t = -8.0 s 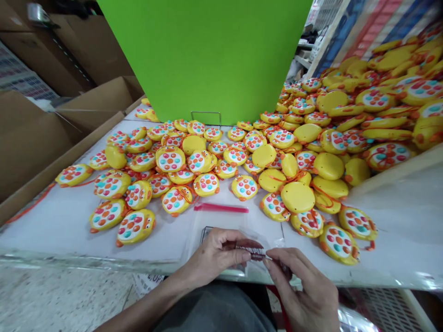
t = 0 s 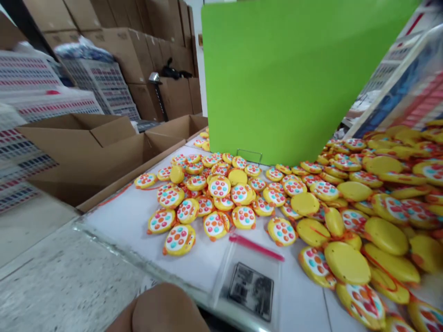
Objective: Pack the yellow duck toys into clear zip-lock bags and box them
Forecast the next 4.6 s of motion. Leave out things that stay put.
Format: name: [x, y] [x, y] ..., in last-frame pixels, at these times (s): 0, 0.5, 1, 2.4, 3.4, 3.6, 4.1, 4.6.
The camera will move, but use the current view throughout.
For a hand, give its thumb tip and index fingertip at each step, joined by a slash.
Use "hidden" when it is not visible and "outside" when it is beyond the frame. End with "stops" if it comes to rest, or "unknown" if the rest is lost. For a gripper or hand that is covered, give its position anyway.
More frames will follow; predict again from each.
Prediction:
yellow duck toy: [281, 231] [281, 231] [281, 231] [279, 226] [268, 243] [259, 241] [252, 256] [242, 276]
clear plastic bag: [249, 284] [249, 284] [249, 284] [254, 283] [250, 289] [249, 286] [239, 274] [243, 278]

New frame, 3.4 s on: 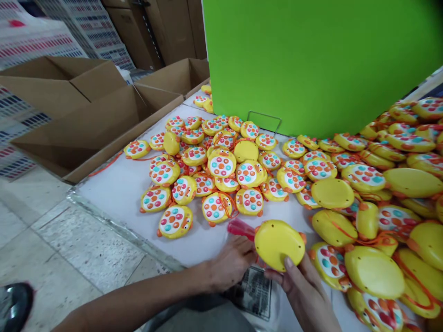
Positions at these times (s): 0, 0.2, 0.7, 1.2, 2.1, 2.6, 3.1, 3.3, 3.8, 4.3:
yellow duck toy: [279, 245] [267, 237] [256, 251] [243, 280] [248, 286] [249, 289] [245, 281] [243, 280] [242, 281] [90, 98]
clear plastic bag: [251, 281] [250, 282] [240, 274] [244, 282] [247, 286] [248, 287] [246, 280] [244, 278] [243, 277] [87, 94]
pink peel-off strip: hidden hidden hidden hidden hidden [295, 269] [324, 320] stops
left hand: [256, 265]/[257, 262] [255, 264]/[257, 262] [235, 234]/[236, 238] [243, 239]/[244, 247] [246, 244]/[250, 253] [240, 243]/[245, 251] [238, 239]/[239, 242] [237, 239]/[238, 242] [225, 244]/[222, 250] [178, 201]/[181, 192]
right hand: [290, 256]/[288, 233] [270, 248]/[276, 229] [270, 260]/[271, 237] [251, 248]/[247, 240] [259, 251]/[254, 246] [303, 273]/[303, 274] unknown

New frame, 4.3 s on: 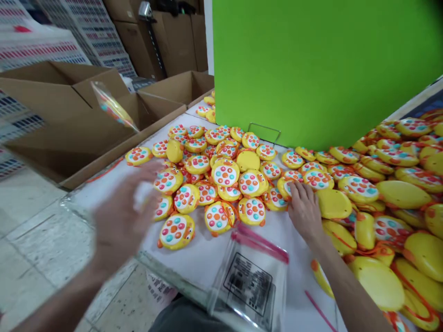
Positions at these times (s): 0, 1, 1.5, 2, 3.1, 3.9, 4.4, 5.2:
yellow duck toy: [288, 186] [282, 261] [284, 285] hidden [247, 306] [248, 307] [247, 310] [247, 305]
clear plastic bag: [249, 279] [253, 296] [252, 303] [250, 307] [247, 304] [249, 308] [248, 308] [246, 303]
pink peel-off strip: hidden hidden hidden hidden hidden hidden [267, 263] [337, 325]
left hand: [188, 210]/[190, 200] [256, 278]/[263, 267] [255, 279]/[255, 274] [259, 288]/[260, 282] [244, 262]/[251, 267] [245, 264]/[250, 267] [241, 266]/[250, 269] [239, 260]/[239, 262]
right hand: [292, 200]/[290, 185] [287, 272]/[291, 251] [295, 296]/[293, 272] unknown

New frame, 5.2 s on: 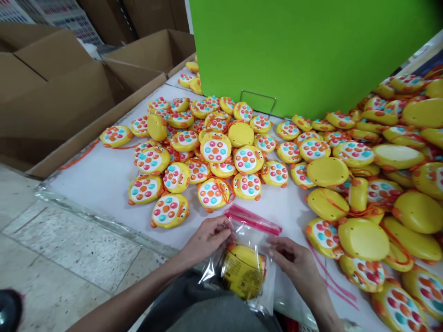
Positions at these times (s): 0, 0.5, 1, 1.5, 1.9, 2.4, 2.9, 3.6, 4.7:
yellow duck toy: [243, 270] [243, 270] [33, 93] hidden hidden hidden hidden hidden hidden
yellow duck toy: [274, 173] [274, 173] [269, 171] [285, 203] [276, 249] [263, 234] [257, 243] [237, 273] [242, 270]
clear plastic bag: [242, 268] [243, 267] [27, 90] hidden hidden hidden hidden hidden hidden
clear plastic bag: hidden hidden [238, 262] [253, 262] [248, 267] [250, 273] [241, 274] [239, 273] [242, 269]
left hand: [234, 232]/[234, 234] [223, 239]/[216, 243] [223, 241]/[230, 236] [251, 244]/[252, 242] [244, 245]/[250, 224] [253, 255]/[255, 252] [230, 230]/[233, 227] [239, 232]/[241, 244] [237, 231]/[239, 237]
right hand: [271, 250]/[270, 245] [283, 254]/[278, 264] [271, 184]/[269, 163] [286, 216]/[281, 211] [279, 264]/[277, 241] [277, 244]/[274, 229] [273, 253]/[272, 231] [249, 234]/[242, 229] unknown

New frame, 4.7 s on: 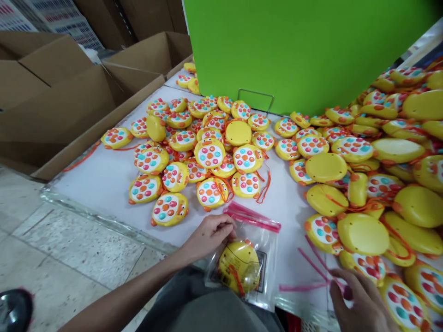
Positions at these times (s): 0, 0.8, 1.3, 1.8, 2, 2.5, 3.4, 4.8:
yellow duck toy: [239, 266] [241, 268] [10, 96] hidden hidden hidden hidden hidden
yellow duck toy: [248, 158] [248, 158] [248, 158] [260, 183] [267, 213] [271, 258] [241, 252] [240, 265]
clear plastic bag: [239, 265] [241, 268] outside hidden hidden hidden hidden hidden
clear plastic bag: hidden hidden [224, 262] [250, 251] [248, 256] [243, 260] [234, 261] [237, 263]
left hand: [235, 228]/[237, 234] [224, 239]/[222, 243] [167, 217]/[176, 208] [250, 241]/[252, 234] [251, 240]/[249, 237] [245, 237]/[251, 234] [228, 222]/[229, 229] [226, 228]/[226, 230]

